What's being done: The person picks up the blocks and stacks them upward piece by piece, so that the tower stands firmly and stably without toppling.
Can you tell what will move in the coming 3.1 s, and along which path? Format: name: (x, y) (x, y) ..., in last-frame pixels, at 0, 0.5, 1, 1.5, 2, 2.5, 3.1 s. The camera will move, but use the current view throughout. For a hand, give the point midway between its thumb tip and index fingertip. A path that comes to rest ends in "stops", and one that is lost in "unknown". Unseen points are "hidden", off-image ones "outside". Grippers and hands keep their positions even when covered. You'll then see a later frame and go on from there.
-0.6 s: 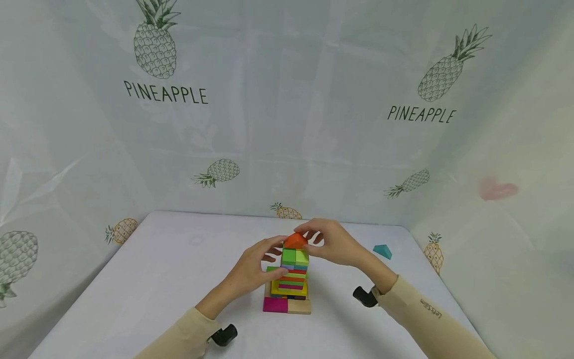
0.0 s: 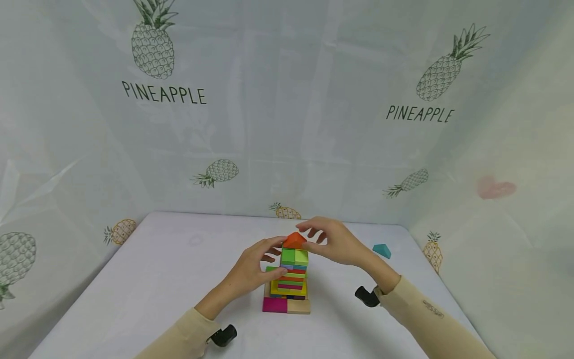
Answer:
teal triangular block: (382, 250) (382, 250) (381, 249) (380, 250) (354, 239) (319, 241) (299, 252)
right hand: (302, 240) (369, 239) (387, 247) (388, 254) (363, 243) (326, 246) (303, 256)

